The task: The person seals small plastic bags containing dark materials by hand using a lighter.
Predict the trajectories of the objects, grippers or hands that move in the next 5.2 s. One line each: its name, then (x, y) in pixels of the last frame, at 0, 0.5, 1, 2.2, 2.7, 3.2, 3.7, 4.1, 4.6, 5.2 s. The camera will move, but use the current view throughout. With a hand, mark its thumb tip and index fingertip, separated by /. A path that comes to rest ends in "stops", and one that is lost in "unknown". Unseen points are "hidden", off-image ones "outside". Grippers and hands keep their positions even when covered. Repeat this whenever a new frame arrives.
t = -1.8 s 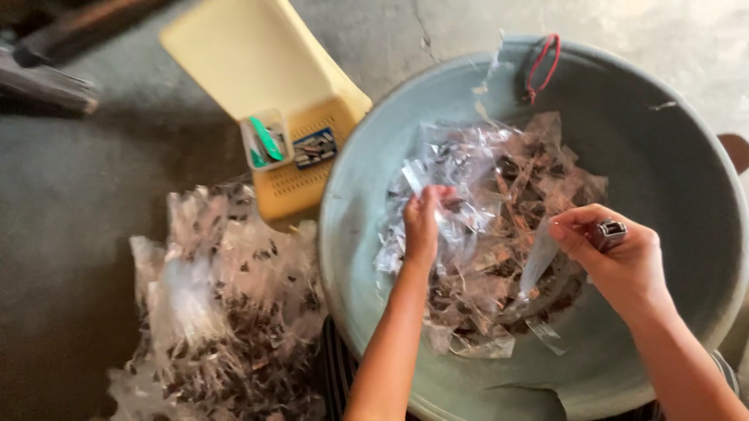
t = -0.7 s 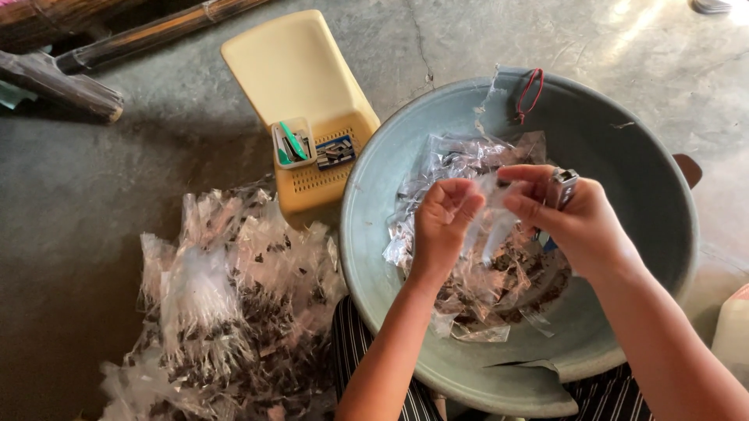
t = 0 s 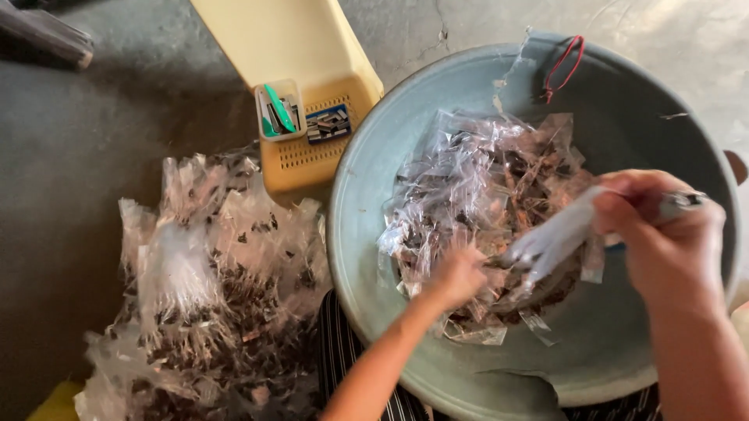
blue and silver stapler: (667, 208) (640, 224) (578, 235) (525, 226) (532, 195) (452, 262) (435, 242) (643, 266) (716, 273) (692, 265)
bunch of small clear plastic packets: (555, 237) (553, 232) (506, 255) (483, 227) (476, 266) (143, 276) hidden hidden hidden hidden
bunch of small clear plastic packets: hidden hidden hidden hidden hidden hidden hidden (553, 238) (599, 247) (583, 254)
left hand: (495, 274)/(482, 288) (422, 207)/(419, 210) (455, 197)/(483, 185) (468, 234)/(478, 244) (476, 304)/(465, 311) (166, 308)/(149, 311) (339, 203)/(324, 182) (443, 219)/(457, 198) (432, 229)/(438, 234) (479, 198)/(475, 210)
right hand: (601, 199)/(612, 191) (587, 218)/(597, 213) (527, 235)/(530, 234) (507, 192)/(492, 184) (524, 148)/(520, 189) (439, 269)/(442, 259) (416, 254)/(431, 240) (586, 266)/(583, 241) (652, 241)/(657, 242) (631, 243)/(636, 241)

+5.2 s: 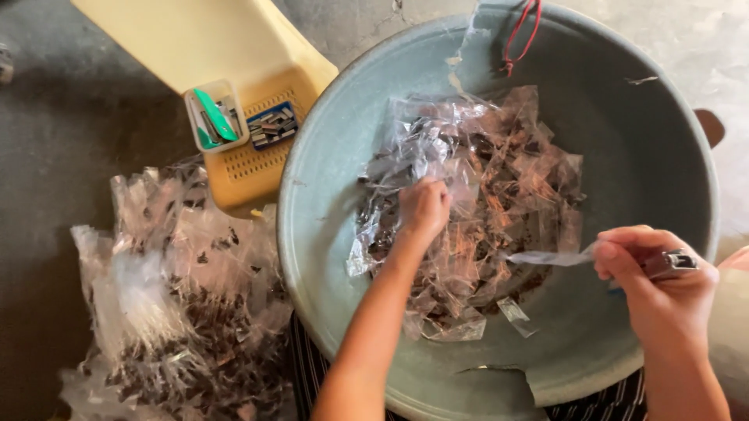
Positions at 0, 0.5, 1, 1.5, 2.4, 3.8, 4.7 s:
blue and silver stapler: (667, 265) (653, 263) (630, 249) (638, 255) (723, 238) (518, 256) (570, 239)
bunch of small clear plastic packets: (552, 257) (558, 253) (511, 268) (506, 263) (563, 228) (450, 291) (464, 302)
left hand: (446, 194)/(443, 207) (478, 186)/(469, 167) (522, 268)/(519, 262) (499, 255)/(458, 229) (448, 240)/(459, 235) (423, 251)/(417, 255) (437, 304)/(448, 276)
right hand: (602, 243)/(607, 241) (590, 244)/(592, 241) (557, 229)/(568, 220) (551, 244)/(557, 243) (625, 222)/(639, 224) (466, 284)/(456, 225) (500, 254)/(491, 236)

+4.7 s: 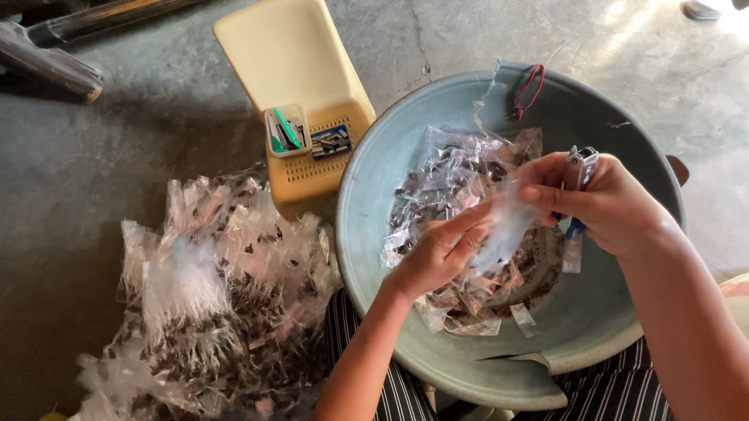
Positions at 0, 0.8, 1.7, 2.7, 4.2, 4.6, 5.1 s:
blue and silver stapler: (577, 181) (501, 208) (490, 235) (564, 183) (525, 199) (505, 231) (542, 200)
bunch of small clear plastic packets: (503, 232) (481, 221) (181, 273) hidden hidden hidden hidden
bunch of small clear plastic packets: hidden hidden hidden (522, 175) (468, 210) (461, 233) (494, 233)
left hand: (483, 234)/(496, 203) (484, 238)/(486, 250) (188, 302)/(157, 290) (438, 169)/(441, 166) (446, 191)/(461, 214) (475, 212)/(464, 197) (490, 216)/(487, 202)
right hand: (529, 196)/(521, 188) (506, 156)/(488, 189) (479, 239)/(484, 243) (539, 181)/(533, 179) (474, 220)/(479, 205) (469, 241)/(472, 236) (495, 212)/(494, 207)

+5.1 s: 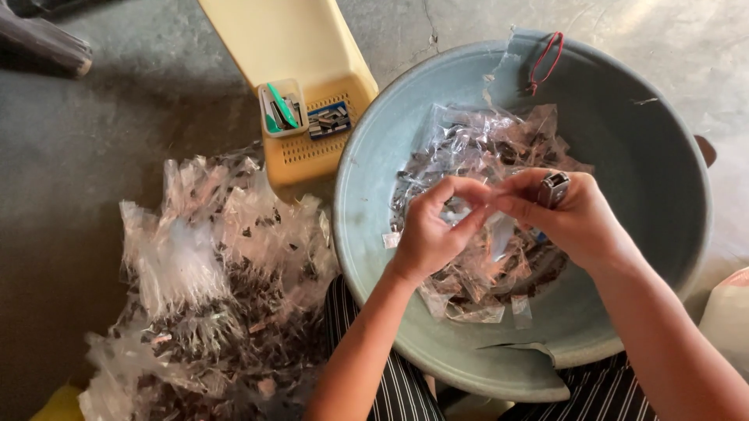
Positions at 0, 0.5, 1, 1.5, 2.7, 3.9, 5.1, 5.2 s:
blue and silver stapler: (551, 193) (674, 171) (645, 180) (618, 188) (530, 201) (521, 176) (585, 223) (612, 221)
bunch of small clear plastic packets: (496, 228) (568, 181) (551, 191) (534, 192) (474, 236) (352, 251) hidden hidden
left hand: (492, 210)/(490, 196) (419, 215)/(412, 211) (414, 218)/(411, 221) (418, 223)/(416, 226) (513, 284)/(495, 163) (358, 267)/(364, 255) (438, 212)/(411, 213) (422, 219)/(410, 217)
right hand: (498, 205)/(498, 199) (606, 171)/(616, 167) (586, 179)/(593, 177) (566, 188)/(574, 187) (482, 229)/(487, 221) (509, 139)/(507, 167) (551, 231)/(554, 229) (572, 222)/(580, 218)

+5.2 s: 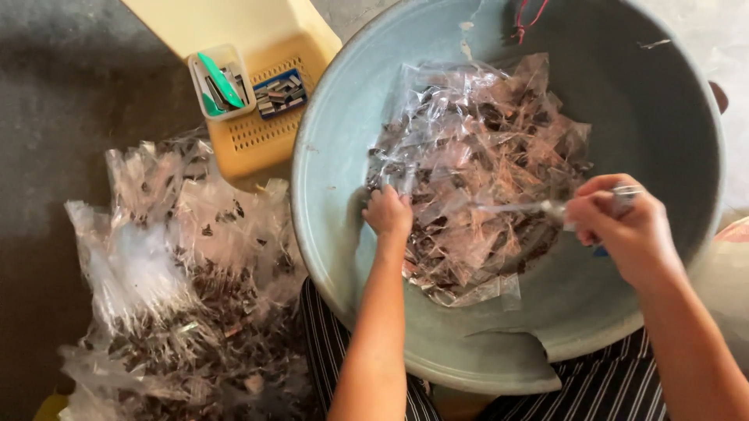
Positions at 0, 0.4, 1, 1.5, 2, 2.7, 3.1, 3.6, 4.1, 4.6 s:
blue and silver stapler: (618, 205) (701, 235) (709, 233) (615, 193) (590, 208) (570, 210) (653, 194) (688, 204) (656, 204) (542, 203)
bunch of small clear plastic packets: (521, 208) (587, 214) (599, 225) (537, 219) (513, 265) (500, 266) (531, 232) (557, 196) (561, 225) (497, 266)
left hand: (405, 197)/(392, 196) (368, 169)/(366, 150) (448, 186)/(440, 193) (516, 175)/(503, 164) (474, 208)/(499, 228) (513, 260)/(513, 255) (462, 234)/(460, 247) (440, 130)/(406, 124) (444, 163)/(440, 162) (481, 220)/(477, 223)
right hand: (572, 206)/(581, 201) (619, 238)/(621, 215) (638, 216)/(635, 214) (553, 197)/(549, 163) (528, 217)/(527, 215) (522, 245)/(492, 201) (587, 210)/(588, 196) (618, 217)/(613, 209) (589, 210)/(590, 205) (501, 225)/(486, 178)

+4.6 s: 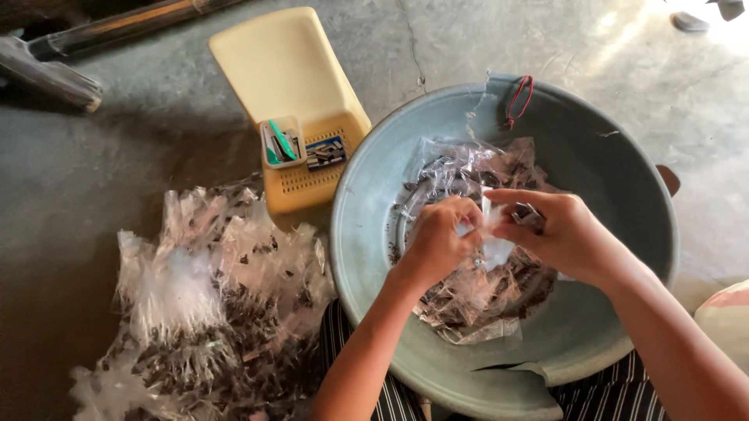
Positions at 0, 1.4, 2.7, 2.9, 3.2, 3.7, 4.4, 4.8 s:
blue and silver stapler: (527, 216) (540, 202) (475, 252) (457, 242) (482, 241) (558, 238) (535, 250) (549, 232)
bunch of small clear plastic packets: (494, 240) (464, 242) (166, 271) (186, 254) hidden hidden hidden hidden
bunch of small clear plastic packets: hidden hidden hidden hidden hidden (517, 246) (497, 257) (502, 244)
left hand: (483, 233)/(480, 232) (471, 241)/(482, 269) (173, 311)/(149, 299) (262, 236)/(261, 231) (436, 254)/(428, 243) (450, 227)/(445, 226) (465, 222)/(443, 192) (509, 244)/(504, 205)
right hand: (498, 232)/(486, 200) (503, 175)/(513, 164) (471, 259)/(463, 256) (454, 258)/(451, 256) (491, 258)/(494, 250) (520, 242)/(523, 235) (501, 258)/(504, 252) (509, 235)/(509, 226)

